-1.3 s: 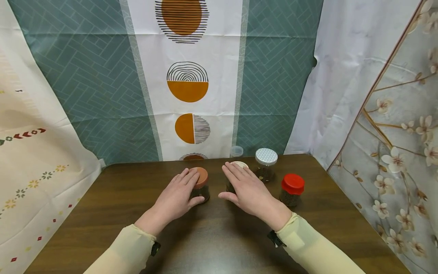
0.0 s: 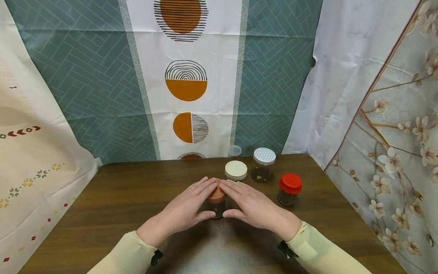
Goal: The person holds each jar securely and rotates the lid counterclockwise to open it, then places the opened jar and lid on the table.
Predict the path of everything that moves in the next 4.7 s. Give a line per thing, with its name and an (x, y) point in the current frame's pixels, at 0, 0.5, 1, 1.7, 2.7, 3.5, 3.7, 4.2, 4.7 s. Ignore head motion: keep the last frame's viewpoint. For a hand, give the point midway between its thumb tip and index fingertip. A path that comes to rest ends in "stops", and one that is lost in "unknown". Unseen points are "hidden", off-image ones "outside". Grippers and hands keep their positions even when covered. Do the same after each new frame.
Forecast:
terracotta brown lid: (216, 190) (213, 190) (217, 191) (218, 192) (224, 192) (226, 193) stops
left hand: (213, 200) (201, 196) (200, 198) (202, 200) (213, 204) stops

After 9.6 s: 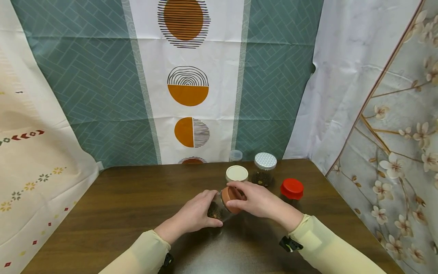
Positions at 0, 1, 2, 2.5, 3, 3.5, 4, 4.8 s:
clear glass jar (brown-lid jar): (217, 208) (218, 208) (216, 208) (216, 207) (208, 205) (196, 202) (182, 196) (167, 189)
terracotta brown lid: (232, 198) (232, 198) (232, 199) (233, 198) (229, 198) (219, 200) (206, 200) (195, 189)
left hand: (218, 209) (218, 209) (218, 209) (216, 207) (208, 206) (196, 202) (181, 194) (166, 186)
right hand: (226, 195) (225, 192) (225, 199) (226, 199) (222, 199) (213, 201) (201, 199) (190, 189)

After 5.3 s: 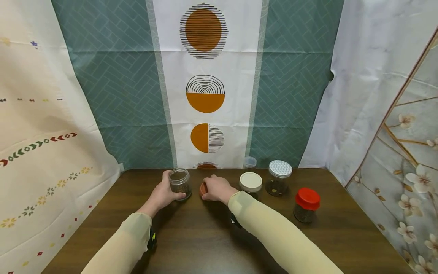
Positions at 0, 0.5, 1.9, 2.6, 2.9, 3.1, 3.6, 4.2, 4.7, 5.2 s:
clear glass jar (brown-lid jar): (180, 185) (178, 181) (176, 180) stops
left hand: (176, 184) (174, 181) (173, 181) (176, 174) (183, 174) (190, 175) (204, 181) (217, 186) (221, 189) (219, 190)
right hand: (201, 190) (197, 188) (195, 186) (199, 187) (208, 188) (217, 188) (238, 188) (247, 192) stops

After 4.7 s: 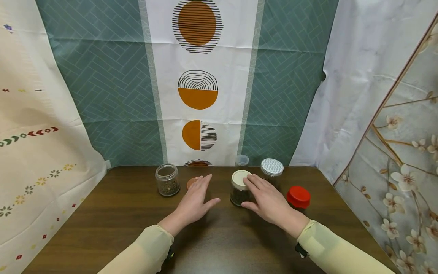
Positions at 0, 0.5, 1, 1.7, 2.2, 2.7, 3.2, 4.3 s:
glass jar with dark contents (cream-lid jar): (239, 196) (238, 196) (234, 199) (225, 206) (218, 209) stops
cream lid: (240, 180) (240, 180) (235, 183) (225, 189) (218, 193) (217, 195) (218, 195) (225, 200)
left hand: (213, 188) (211, 189) (211, 190) (212, 194) (214, 199) (216, 202) (216, 204) (217, 205)
right hand: (242, 193) (241, 194) (237, 197) (227, 203) (222, 207) (221, 209) (222, 209) (229, 208)

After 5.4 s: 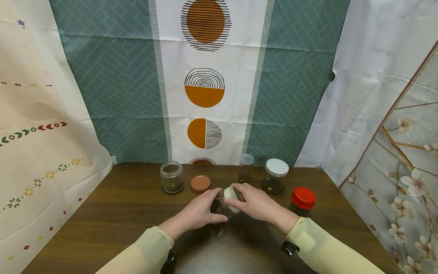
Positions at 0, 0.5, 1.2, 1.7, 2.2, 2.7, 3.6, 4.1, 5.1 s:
right hand: (227, 194) (227, 196) (227, 198) (227, 201) (228, 204) (231, 205) (228, 193) (228, 196) (228, 202)

